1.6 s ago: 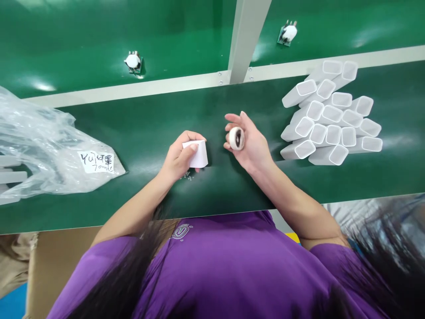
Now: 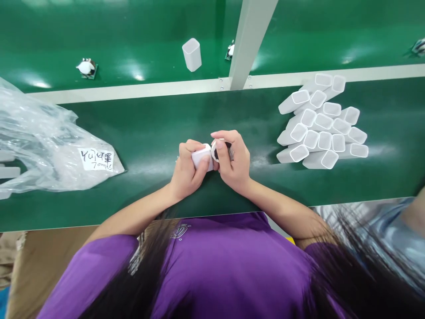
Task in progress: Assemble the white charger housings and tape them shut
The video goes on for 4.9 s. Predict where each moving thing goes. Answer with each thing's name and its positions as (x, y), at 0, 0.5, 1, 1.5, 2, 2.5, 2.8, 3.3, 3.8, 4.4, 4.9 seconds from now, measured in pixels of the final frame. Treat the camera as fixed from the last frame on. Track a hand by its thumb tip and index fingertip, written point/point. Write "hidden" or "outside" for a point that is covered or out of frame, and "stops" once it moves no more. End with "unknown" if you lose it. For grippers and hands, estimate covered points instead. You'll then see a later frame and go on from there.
white charger housing: (203, 158) (203, 158) (172, 78) (247, 18) (83, 36) stops
white charger housing: (294, 102) (294, 102) (294, 102) (294, 102) (294, 102) (294, 102) (294, 96) (165, 124) (166, 127) (213, 131) (204, 149)
white tape roll: (220, 151) (220, 151) (226, 141) (216, 152) (234, 197) (280, 315) (267, 193) hidden hidden (241, 159) (239, 154)
left hand: (207, 156)/(202, 150) (208, 158)/(204, 151) (172, 101)/(154, 82) (225, 44)/(214, 31) (173, 55)/(172, 49) (265, 91)/(270, 85) (285, 99)/(303, 86) (151, 121)/(152, 119) (156, 128)/(149, 129) (208, 125)/(214, 130) (214, 147)/(216, 130)
right hand: (218, 140)/(208, 137) (212, 149)/(200, 149) (221, 130)/(215, 126) (202, 143)/(206, 151) unknown

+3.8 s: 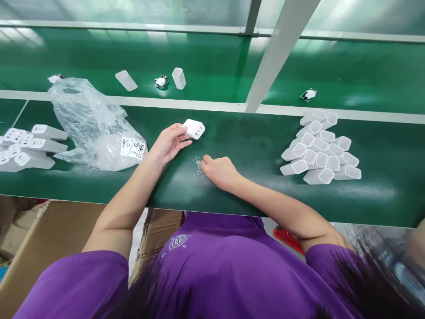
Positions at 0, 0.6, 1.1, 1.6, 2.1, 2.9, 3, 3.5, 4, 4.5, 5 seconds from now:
white charger housing: (194, 129) (231, 137) (221, 150) (221, 151) (224, 154) (225, 152) (224, 151) (224, 155) (222, 160) stops
white tape roll: hidden (252, 160) (250, 157) (251, 153) (249, 160) (247, 160) (247, 161) (246, 164) (243, 166) stops
left hand: (188, 129)/(182, 129) (229, 130)/(232, 136) (232, 147)/(234, 136) (232, 150)/(233, 137) (229, 151)/(228, 142) (234, 156)/(233, 140) (233, 155)/(233, 139) (228, 144)/(232, 143) (228, 145)/(231, 148) (229, 148)/(229, 151) (229, 149)/(228, 150)
right hand: (209, 165)/(205, 168) (240, 137)/(237, 141) (240, 138)/(236, 141) (241, 140)/(236, 142) (237, 144)/(234, 146) (239, 145)/(236, 147) (238, 146)/(234, 147) (236, 144)/(229, 143) (229, 147)/(225, 148) (228, 148)/(226, 151) (228, 149)/(225, 152)

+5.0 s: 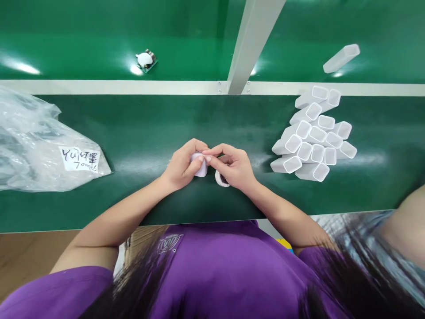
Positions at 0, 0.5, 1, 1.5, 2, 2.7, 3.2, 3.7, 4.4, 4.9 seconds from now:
white charger housing: (199, 165) (169, 103) (169, 51) (139, 45) stops
white charger housing: (287, 145) (287, 145) (287, 145) (286, 146) (220, 106) (194, 134) (192, 148) (193, 149) (207, 155) (207, 155)
white tape roll: (222, 177) (223, 164) (219, 166) hidden hidden (227, 167) (234, 154) (234, 162) (234, 167) (231, 166)
left hand: (205, 155)/(207, 153) (182, 97)/(170, 81) (199, 35)/(184, 11) (276, 147)/(293, 141) (220, 117)/(215, 103) (189, 139)/(197, 125) (194, 139)/(218, 144) (194, 142)/(218, 145) (217, 168)/(216, 142) (218, 169)/(217, 142)
right hand: (203, 157)/(202, 158) (210, 140)/(204, 141) (205, 148)/(199, 148) (199, 155)/(196, 159) (185, 185)/(186, 180) (210, 146)/(210, 147) (221, 140)/(217, 144) (220, 141)/(216, 146) (222, 145)/(215, 150) (221, 147)/(217, 149)

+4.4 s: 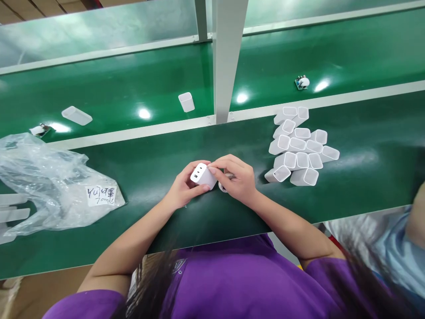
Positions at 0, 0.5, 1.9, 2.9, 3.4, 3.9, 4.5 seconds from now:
white charger housing: (203, 176) (203, 176) (197, 179) (196, 182) (183, 154) (143, 152) (36, 146)
white tape roll: (225, 183) (223, 183) (220, 190) (220, 192) (224, 183) (219, 187) (216, 188)
left hand: (212, 186)/(209, 165) (213, 187)/(210, 164) (201, 170)/(201, 169) (202, 172)/(200, 172) (185, 156)/(172, 140) unknown
right hand: (212, 167)/(208, 171) (212, 168)/(209, 170) (203, 174)/(198, 171) (202, 176)/(198, 176) (208, 162)/(202, 156) (204, 165)/(198, 171) (202, 174)/(201, 177)

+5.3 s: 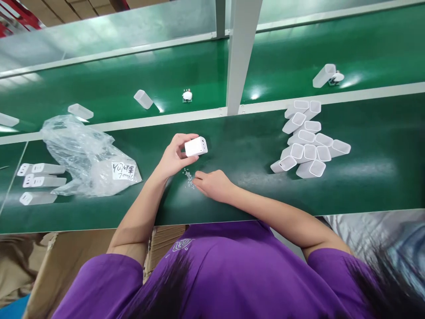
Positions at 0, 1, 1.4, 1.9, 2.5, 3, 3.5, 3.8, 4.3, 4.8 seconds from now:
white charger housing: (196, 147) (182, 142) (182, 146) (185, 149) (189, 151) (192, 155) (194, 158) (194, 156) (201, 157) (200, 158)
white tape roll: hidden hidden hidden (222, 162) (219, 167) (216, 171) (216, 170) stops
left hand: (201, 158)/(195, 137) (194, 152)/(184, 136) (195, 153)/(183, 141) (197, 155)/(192, 146) (200, 157)/(196, 147) (209, 162)/(193, 152) (206, 162)/(197, 150) (202, 163)/(197, 146) (211, 166)/(201, 150) (212, 170)/(199, 152)
right hand: (197, 182)/(197, 184) (192, 181)/(196, 182) (193, 179)/(196, 180) (210, 148)/(209, 153) (209, 147)/(208, 151) (204, 154)/(203, 156) (206, 154)/(204, 156) (206, 154)/(204, 155) (210, 152)/(206, 152) (210, 152)/(204, 153)

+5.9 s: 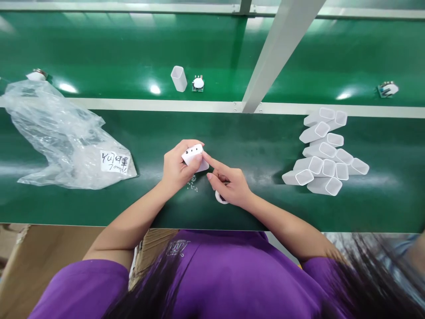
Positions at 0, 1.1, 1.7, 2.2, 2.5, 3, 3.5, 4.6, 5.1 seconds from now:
white charger housing: (195, 158) (205, 172) (204, 174) (202, 163) (204, 164) (206, 166) (208, 167) (204, 164) (184, 124)
white tape roll: (222, 195) (228, 188) (227, 189) (228, 151) (226, 160) (225, 166) (226, 167) (233, 153) (225, 157)
left hand: (203, 152)/(203, 148) (215, 165)/(215, 162) (214, 165)/(214, 163) (206, 156)/(209, 153) (209, 158)/(210, 155) (212, 161)/(211, 156) (211, 166)/(213, 158) (212, 157)/(210, 151) (189, 119)/(180, 110)
right hand: (210, 176)/(198, 154) (214, 168)/(209, 166) (213, 169)/(207, 167) (228, 138)/(226, 146) (221, 155)/(222, 152) (218, 163)/(215, 154) (221, 163)/(218, 159) (228, 143)/(225, 144) (221, 151)/(216, 150)

